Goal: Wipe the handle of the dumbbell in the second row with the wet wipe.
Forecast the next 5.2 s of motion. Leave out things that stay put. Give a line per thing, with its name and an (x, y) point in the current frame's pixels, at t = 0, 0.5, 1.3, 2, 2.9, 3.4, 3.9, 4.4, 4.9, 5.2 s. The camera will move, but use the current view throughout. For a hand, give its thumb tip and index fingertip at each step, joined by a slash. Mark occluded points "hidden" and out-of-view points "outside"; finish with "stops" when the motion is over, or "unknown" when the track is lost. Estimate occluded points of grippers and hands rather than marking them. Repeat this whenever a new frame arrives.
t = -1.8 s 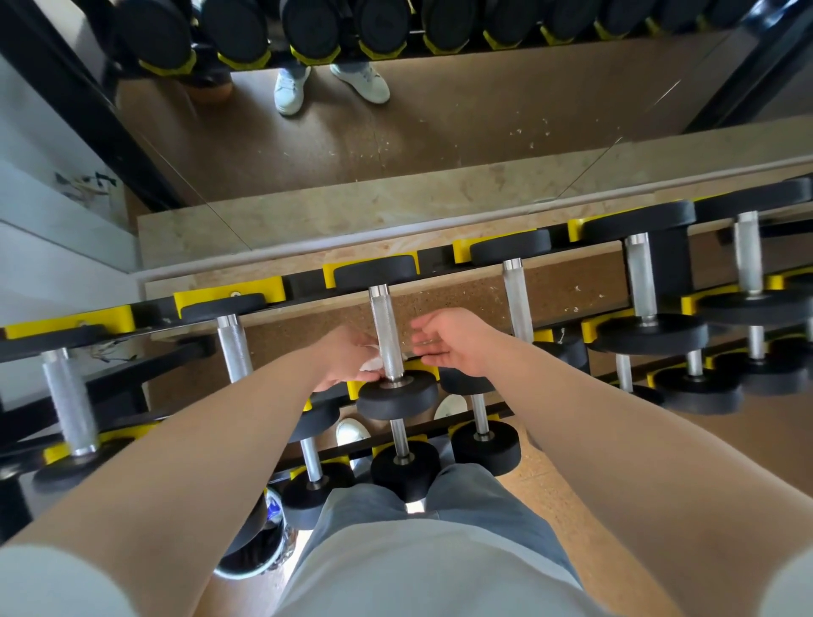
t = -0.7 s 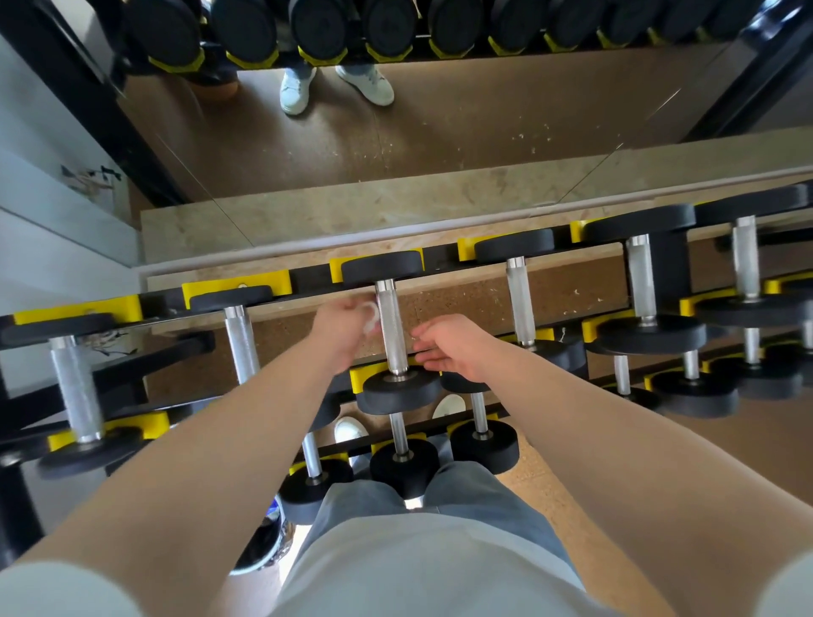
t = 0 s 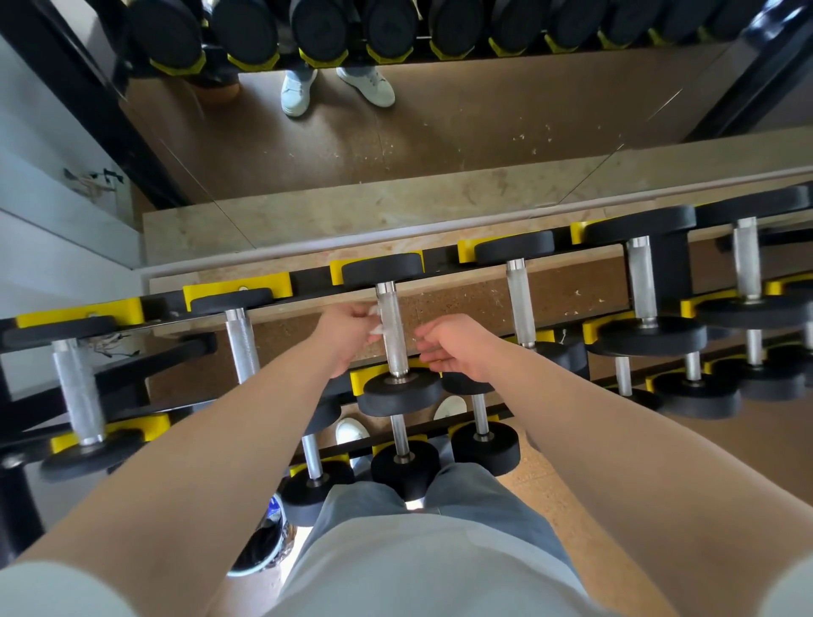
white wet wipe: (376, 326) (371, 307) (385, 363) (385, 347) (387, 336) (397, 362) (403, 335) (405, 323) (395, 326) (386, 336)
left hand: (378, 322)/(384, 317) (369, 313)/(376, 303) (374, 355)/(384, 347) (381, 342)/(377, 333) (378, 319)/(380, 308) (395, 351)/(399, 342) (401, 332)/(402, 327) (399, 316)/(402, 318) (381, 334)/(384, 330) (380, 342)/(381, 333)
right hand: (427, 342)/(418, 334) (426, 342)/(415, 336) (426, 344)/(421, 342) (420, 345)/(416, 346) (427, 351)/(420, 344) (424, 349)/(416, 343) (427, 351)/(420, 345) (401, 329)/(400, 312) (402, 328)/(391, 320) (400, 333)/(391, 325)

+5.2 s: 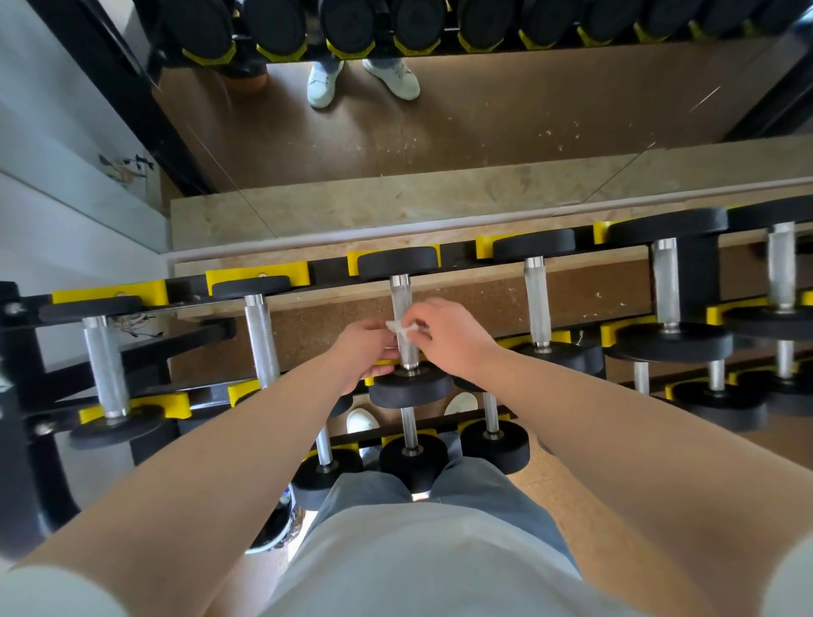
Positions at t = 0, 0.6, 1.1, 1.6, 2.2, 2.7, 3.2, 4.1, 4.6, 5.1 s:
white wet wipe: (400, 328) (423, 319) (410, 345) (400, 360) (394, 341) (398, 361) (390, 365) (417, 306) (419, 296) (421, 290)
left hand: (394, 334)/(395, 325) (392, 340)/(398, 329) (392, 339)/(399, 326) (391, 334)/(400, 328) (386, 329)/(395, 330) (367, 326)/(382, 325) (365, 336)/(380, 335) (385, 329)/(398, 330) (383, 327)/(398, 326) (395, 321)/(397, 321)
right hand: (413, 326)/(405, 318) (430, 318)/(423, 304) (418, 345)/(414, 346) (405, 356)/(395, 359) (399, 334)/(394, 331) (402, 350)/(389, 351) (405, 359)/(400, 356) (422, 303)/(418, 309) (417, 287)/(414, 283) (416, 287)/(414, 280)

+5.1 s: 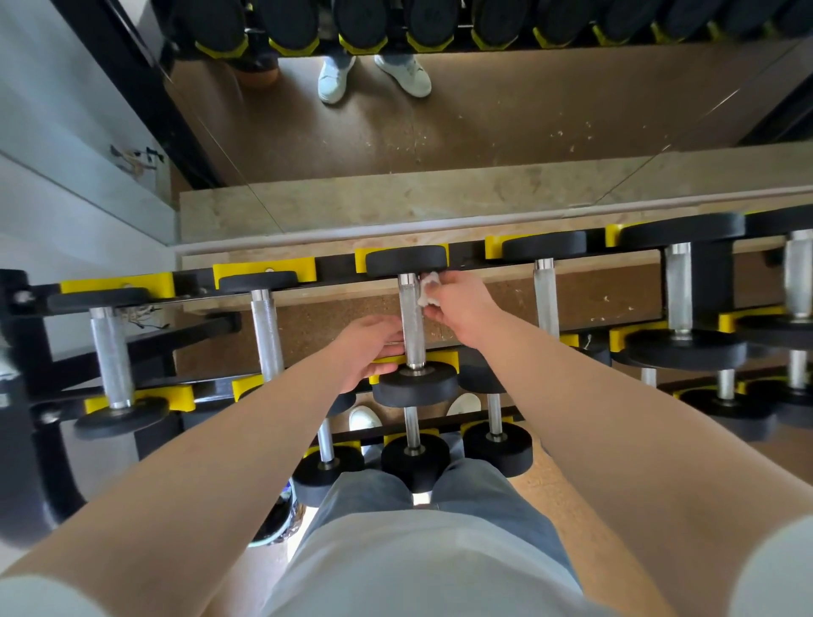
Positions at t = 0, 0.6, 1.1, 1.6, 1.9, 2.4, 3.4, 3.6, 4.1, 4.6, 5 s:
white wet wipe: (428, 289) (441, 338) (429, 348) (430, 325) (429, 328) (462, 341) (590, 315) (579, 307) (568, 335) (569, 330) (560, 286)
left hand: (401, 319)/(402, 320) (425, 301)/(409, 311) (408, 313)/(403, 320) (412, 322)/(407, 321) (403, 332)/(404, 328) (408, 328)/(416, 327) (520, 303)/(527, 324) (515, 319)/(508, 297) (512, 302)/(508, 305) (516, 304)/(508, 300) (519, 311)/(514, 304)
right hand: (423, 285)/(421, 279) (444, 339)/(439, 329) (436, 353)/(429, 360) (416, 321)/(423, 311) (416, 316)/(422, 324) (469, 326)/(462, 334) (587, 303)/(580, 300) (579, 293)/(570, 289) (573, 330)/(560, 334) (568, 325)/(551, 318) (562, 289)/(551, 274)

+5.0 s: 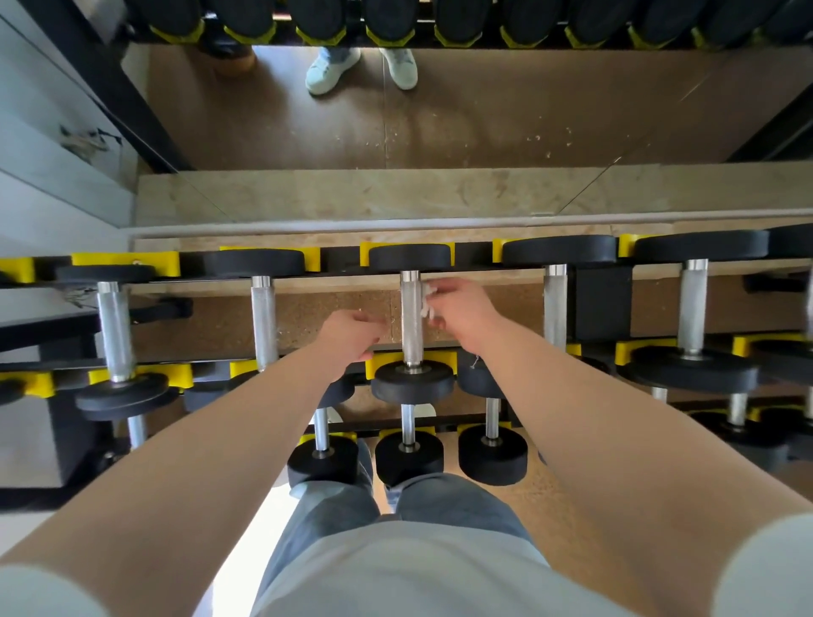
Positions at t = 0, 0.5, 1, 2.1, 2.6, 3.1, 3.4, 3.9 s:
white wet wipe: (427, 302) (432, 292) (432, 289) (415, 295) (412, 309) (414, 353) (424, 298) (427, 292)
left hand: (381, 324)/(383, 316) (383, 318)/(383, 319) (385, 329)/(387, 315) (369, 322)/(366, 318) (371, 325)/(373, 321) (371, 316)/(376, 325) (369, 311)/(380, 321) (380, 327)/(379, 319)
right hand: (427, 304)/(420, 288) (430, 299)/(425, 280) (430, 297)/(427, 275) (420, 281)/(418, 274) (414, 292)/(414, 289) (408, 357)/(395, 337) (430, 290)/(428, 277) (429, 298)/(422, 275)

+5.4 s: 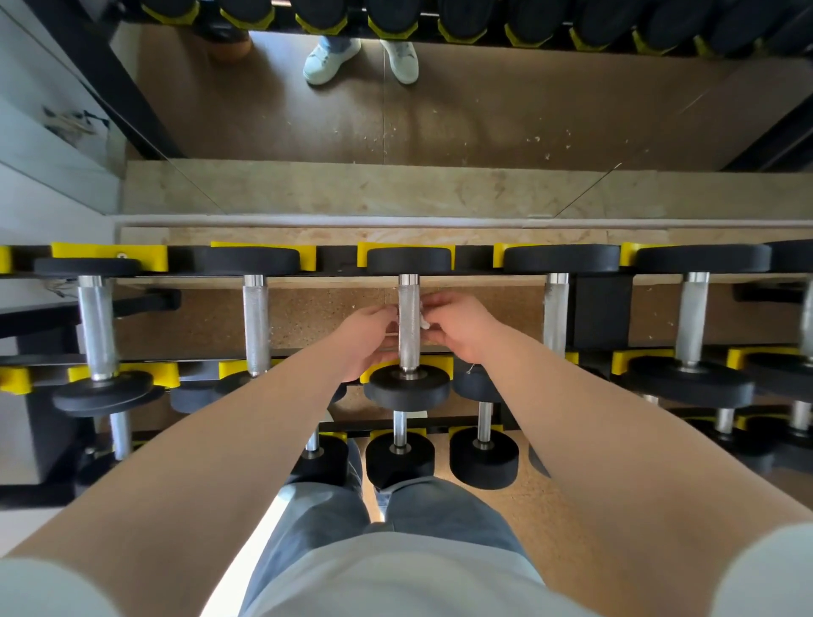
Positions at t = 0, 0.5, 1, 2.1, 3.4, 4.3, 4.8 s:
white wet wipe: (424, 319) (392, 322) (393, 361) (391, 319) (420, 326) (426, 304) (424, 341)
left hand: (394, 311)/(409, 312) (399, 332)/(404, 324) (383, 352)/(386, 364) (386, 324)/(392, 316) (414, 325)/(415, 311) (408, 364)/(411, 343) (411, 363)/(403, 329)
right hand: (420, 323)/(412, 307) (432, 333)/(415, 304) (436, 347)/(416, 336) (422, 343)/(410, 344) (425, 326)/(422, 312) (422, 310)/(421, 292) (424, 347)/(419, 335)

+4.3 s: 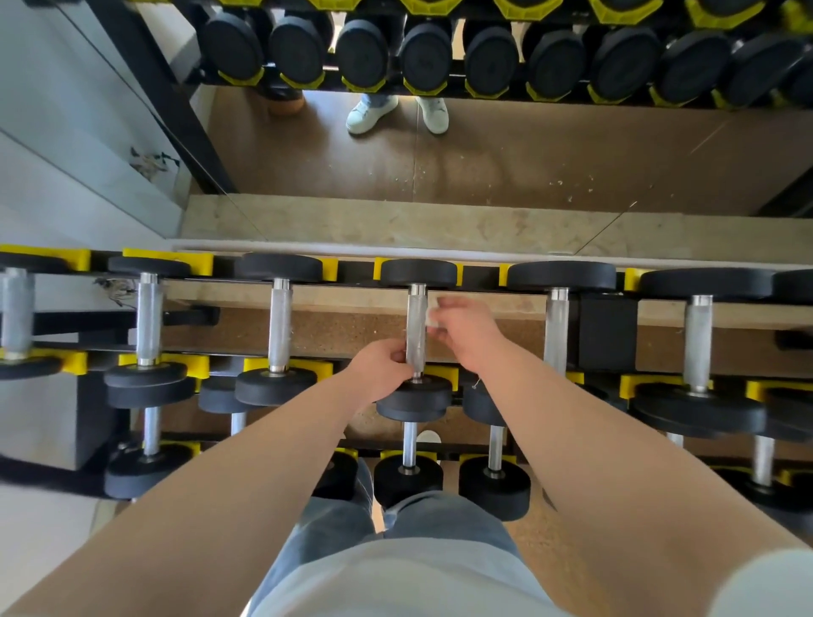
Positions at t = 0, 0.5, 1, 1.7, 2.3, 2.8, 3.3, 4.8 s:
white wet wipe: (433, 313) (430, 348) (418, 359) (412, 343) (422, 369) (407, 365) (404, 354) (412, 336)
left hand: (413, 366)/(417, 348) (415, 364)/(411, 335) (410, 353)/(406, 337) (399, 329)/(408, 329) (421, 368)/(416, 355) (395, 357)/(400, 363) (394, 354)/(402, 355) (416, 328)/(418, 332)
right hand: (429, 317)/(430, 302) (429, 353)/(426, 342) (420, 356)/(418, 350) (441, 344)/(430, 336) (445, 351)/(436, 343) (452, 358)/(441, 353) (450, 354)/(441, 346) (402, 344)/(412, 328)

